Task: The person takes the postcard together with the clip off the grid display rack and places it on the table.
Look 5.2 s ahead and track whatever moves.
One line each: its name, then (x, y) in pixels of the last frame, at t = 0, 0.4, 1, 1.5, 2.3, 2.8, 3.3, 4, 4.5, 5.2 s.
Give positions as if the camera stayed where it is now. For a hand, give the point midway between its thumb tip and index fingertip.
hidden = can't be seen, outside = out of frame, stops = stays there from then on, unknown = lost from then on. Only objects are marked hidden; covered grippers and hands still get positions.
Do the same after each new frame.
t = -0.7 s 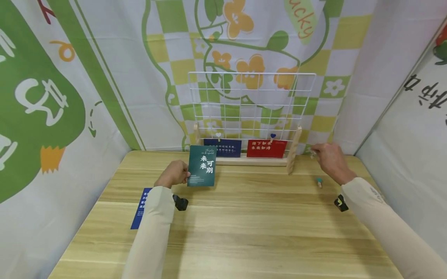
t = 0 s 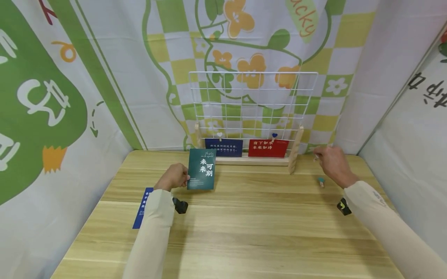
dark green postcard: (202, 169) (201, 171) (198, 173) (196, 176) (195, 178) (194, 178) (193, 179) (192, 181) stops
white heart clip: (316, 157) (317, 161) (317, 165) (316, 169) (316, 174) (316, 176) (316, 179) (315, 180) stops
left hand: (183, 178) (182, 180) (179, 183) (177, 185) (176, 187) (176, 188) (175, 189) (173, 191) stops
right hand: (308, 152) (308, 155) (308, 161) (307, 164) (307, 168) (308, 170) (308, 172) (307, 175) stops

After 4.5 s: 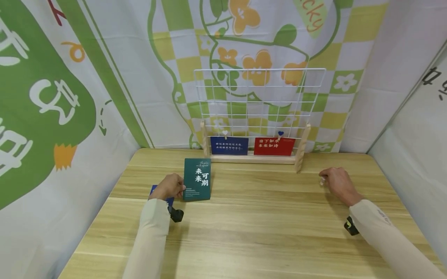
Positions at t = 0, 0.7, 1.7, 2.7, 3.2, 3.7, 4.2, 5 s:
dark green postcard: (197, 179) (197, 181) (195, 184) (196, 184) (195, 187) (194, 189) (193, 191) (193, 195)
left hand: (179, 188) (179, 190) (177, 192) (177, 193) (177, 195) (175, 198) (176, 200) (175, 203)

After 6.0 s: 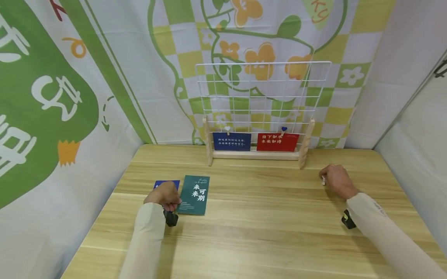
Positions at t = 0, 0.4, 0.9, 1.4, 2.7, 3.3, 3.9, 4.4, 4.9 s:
left hand: (175, 201) (175, 201) (174, 202) (174, 203) (172, 204) (181, 191) (197, 170) (202, 162) (204, 160)
right hand: (315, 176) (316, 176) (316, 176) (316, 177) (317, 169) (313, 165) (295, 159) (287, 154) (281, 152)

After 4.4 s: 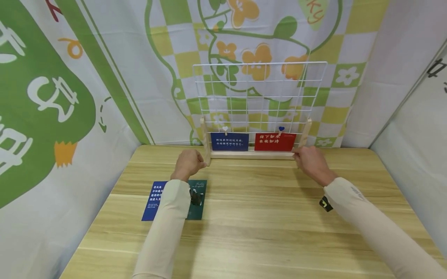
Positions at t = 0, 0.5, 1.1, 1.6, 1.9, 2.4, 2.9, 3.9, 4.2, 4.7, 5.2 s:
left hand: (200, 163) (202, 160) (205, 160) (206, 159) (209, 159) (212, 154) (215, 154) (213, 149) (213, 149) (211, 144) (211, 144)
right hand: (285, 153) (279, 151) (270, 148) (264, 146) (260, 145) (252, 143) (246, 143) (230, 139) (228, 138) (223, 134) (220, 133)

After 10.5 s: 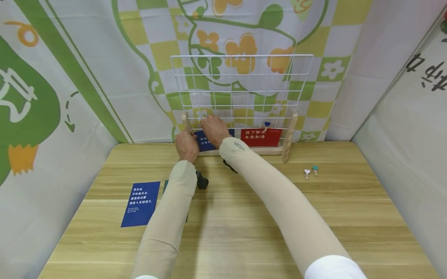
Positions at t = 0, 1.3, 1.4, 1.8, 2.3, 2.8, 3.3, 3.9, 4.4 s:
navy postcard with two lines of text: (207, 140) (207, 142) (207, 142) (208, 143) (207, 144) (208, 145) (208, 146) (207, 149) (209, 153)
white heart clip: hidden hidden hidden hidden (203, 120) (204, 120) (207, 119) (211, 119) (216, 121)
left hand: (190, 136) (189, 139) (189, 140) (189, 140) (188, 141) (186, 142) (184, 143) (182, 146) (182, 150)
right hand: (201, 126) (201, 129) (202, 129) (202, 128) (200, 125) (201, 123) (203, 121) (206, 120) (212, 122)

